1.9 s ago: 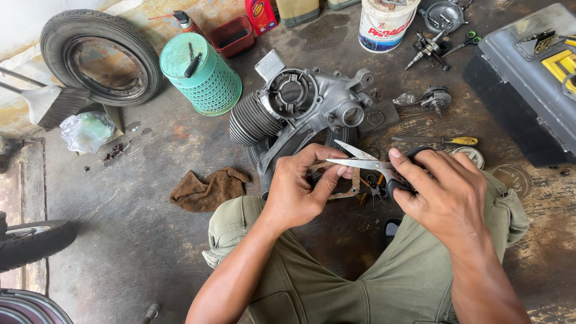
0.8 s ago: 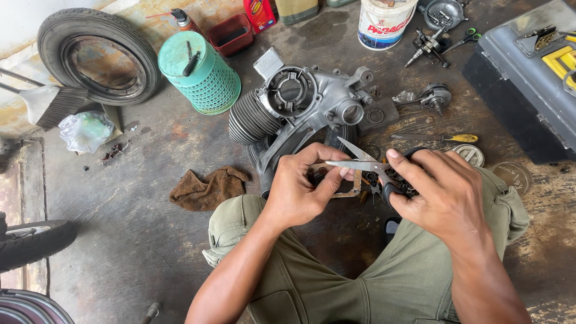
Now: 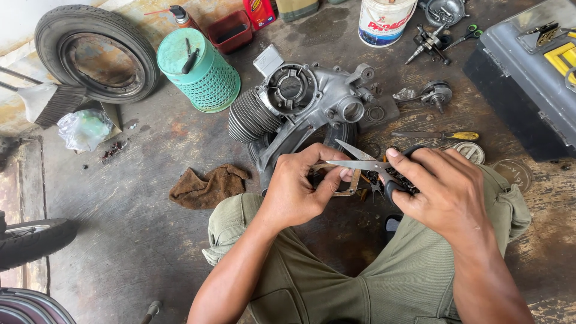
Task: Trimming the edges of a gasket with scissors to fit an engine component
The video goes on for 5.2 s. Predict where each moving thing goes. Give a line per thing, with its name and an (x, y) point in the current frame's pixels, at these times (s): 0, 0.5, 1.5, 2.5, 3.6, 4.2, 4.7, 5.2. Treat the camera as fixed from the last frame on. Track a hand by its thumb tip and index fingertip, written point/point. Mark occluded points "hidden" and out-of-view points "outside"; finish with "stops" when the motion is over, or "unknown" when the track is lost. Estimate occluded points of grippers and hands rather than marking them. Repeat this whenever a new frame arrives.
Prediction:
left hand: (343, 172)/(344, 165) (340, 174)/(344, 163) (330, 179)/(344, 162) (329, 179)/(344, 163) (340, 172)/(346, 165) (339, 174)/(346, 166) (341, 172)/(345, 166) (335, 178)/(345, 165)

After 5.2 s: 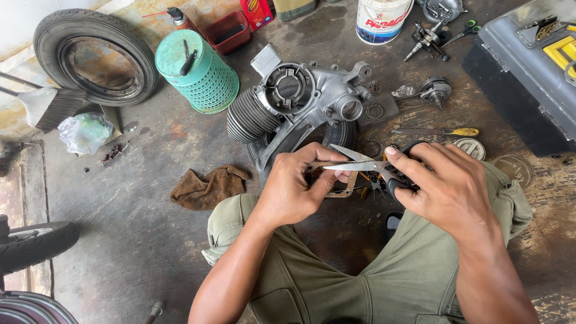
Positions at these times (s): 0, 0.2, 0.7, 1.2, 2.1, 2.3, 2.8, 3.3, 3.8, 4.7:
black-handled scissors: (377, 166) (378, 165) (380, 167) (380, 169) (381, 169) (381, 169) (402, 148) (407, 130) (412, 141) (443, 123)
square gasket with corner holes: (334, 180) (334, 181) (335, 182) (335, 183) (335, 181) (334, 181) (335, 182) (345, 182) (351, 181) (357, 151)
left hand: (332, 177)/(342, 164) (333, 176)/(342, 164) (331, 181)/(343, 165) (332, 176)/(338, 166) (332, 178)/(338, 165) (330, 178)/(337, 165) (338, 176)/(342, 168) (352, 173)/(357, 167) (353, 170)/(356, 167) (346, 168)/(358, 164)
right hand: (404, 179)/(391, 152) (405, 179)/(392, 151) (408, 180)/(393, 153) (405, 177)/(393, 155) (410, 183)/(395, 157) (410, 182)/(396, 156) (402, 180)/(414, 149) (376, 181)/(390, 146) (378, 175)/(395, 146) (406, 166)/(422, 131)

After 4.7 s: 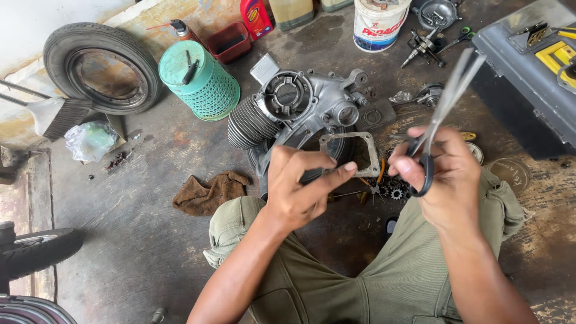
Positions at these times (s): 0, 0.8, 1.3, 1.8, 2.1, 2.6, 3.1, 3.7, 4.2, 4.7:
black-handled scissors: (434, 125) (437, 136) (437, 149) (438, 145) (435, 146) (432, 143) (431, 145) (434, 142) (431, 144) (438, 135)
square gasket with corner holes: (350, 154) (367, 145) (368, 145) (369, 146) (366, 149) (365, 149) (365, 148) (368, 149) (366, 151) (372, 147)
left hand: (340, 171)/(352, 166) (354, 174)/(354, 166) (359, 180)/(360, 167) (357, 178)/(363, 166) (357, 177)/(362, 169) (363, 175)/(361, 172) (364, 180)/(361, 171) (357, 173)/(353, 173) (342, 169)/(334, 173) (344, 177)/(346, 171)
right hand: (399, 168)/(415, 133) (388, 174)/(413, 141) (388, 175)/(417, 146) (391, 173)/(420, 143) (390, 174)/(414, 145) (389, 173)/(413, 144) (390, 173)/(414, 144) (392, 172)/(416, 143) (389, 175)/(411, 146) (397, 168)/(416, 137)

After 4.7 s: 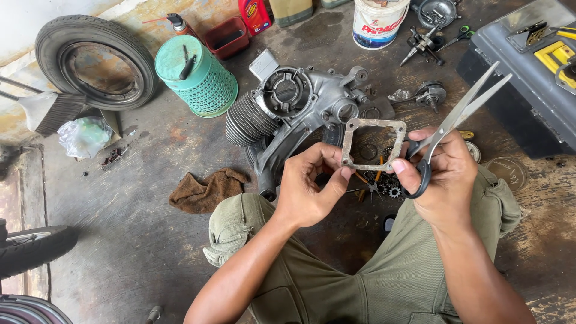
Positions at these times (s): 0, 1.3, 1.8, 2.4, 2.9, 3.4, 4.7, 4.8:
black-handled scissors: (439, 134) (431, 146) (424, 146) (420, 147) (416, 151) (410, 159) (428, 140) (435, 135)
square gasket with corner holes: (373, 145) (363, 149) (362, 145) (369, 145) (370, 148) (369, 151) (380, 142) (384, 140)
left hand: (345, 175)/(346, 169) (359, 178)/(363, 174) (356, 172)/(361, 167) (362, 168)/(362, 164) (361, 170)/(358, 165) (357, 177)/(358, 169) (345, 178)/(356, 172) (350, 183)/(356, 178)
right hand: (397, 167)/(417, 136) (389, 172)/(412, 145) (383, 173)/(409, 141) (377, 166)/(407, 144) (375, 168)/(406, 146) (370, 173)/(399, 152) (387, 164)/(414, 140) (392, 166)/(419, 135)

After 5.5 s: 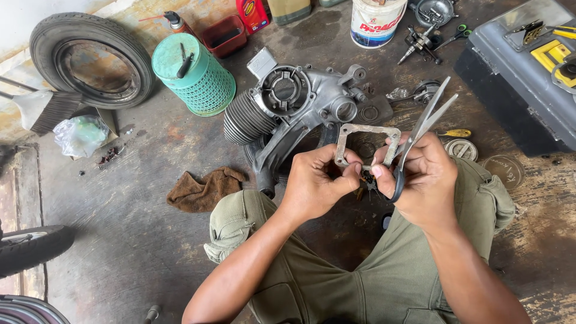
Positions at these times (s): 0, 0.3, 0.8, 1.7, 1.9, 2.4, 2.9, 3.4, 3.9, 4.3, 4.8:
black-handled scissors: (413, 138) (417, 137) (417, 141) (424, 145) (426, 140) (428, 139) (432, 146) (442, 157) (410, 170) stops
square gasket with corner holes: (367, 147) (370, 147) (365, 147) (369, 147) (368, 146) (372, 146) (375, 145) (381, 146) (372, 150) stops
left hand: (359, 169)/(356, 166) (362, 168)/(357, 172) (360, 174)/(359, 168) (362, 169)/(365, 171) (363, 172)/(365, 172) (368, 173)/(368, 169) (368, 168)/(370, 169) (369, 171)/(370, 166) (360, 170)/(365, 164) stops
right hand: (376, 168)/(396, 141) (379, 167)/(398, 141) (377, 167)/(402, 142) (380, 167)/(407, 144) (383, 165)/(407, 142) (384, 166)/(411, 143) (386, 166)/(416, 146) (382, 166)/(419, 149) (371, 170)/(405, 156) (370, 172)/(404, 157) (374, 173)/(411, 159)

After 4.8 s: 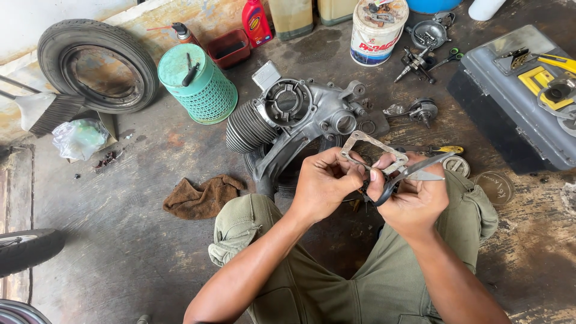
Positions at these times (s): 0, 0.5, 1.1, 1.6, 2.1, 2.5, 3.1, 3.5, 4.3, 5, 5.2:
black-handled scissors: (406, 172) (402, 172) (405, 170) (417, 147) (414, 143) (410, 140) (435, 134) (425, 137) (415, 139) (416, 140) (422, 137)
square gasket with corner holes: (373, 154) (371, 155) (371, 154) (374, 149) (370, 154) (367, 155) (360, 148) stops
left hand: (361, 173)/(364, 165) (359, 173)/(363, 166) (357, 172)/(362, 166) (366, 173)/(363, 168) (363, 178)/(364, 173) (361, 169)/(362, 178) (355, 167)/(353, 170) (355, 158)/(355, 167) (350, 159)/(358, 161) (366, 181)/(363, 149) (314, 147)/(328, 121)
right hand: (373, 172)/(407, 159) (370, 172)/(397, 159) (369, 171)/(398, 157) (379, 170)/(401, 147) (376, 174)/(392, 150) (378, 174)/(394, 149) (399, 162)/(410, 137) (386, 168)/(403, 143) (381, 169)/(395, 146) (382, 167)/(397, 143) (385, 166)/(400, 142)

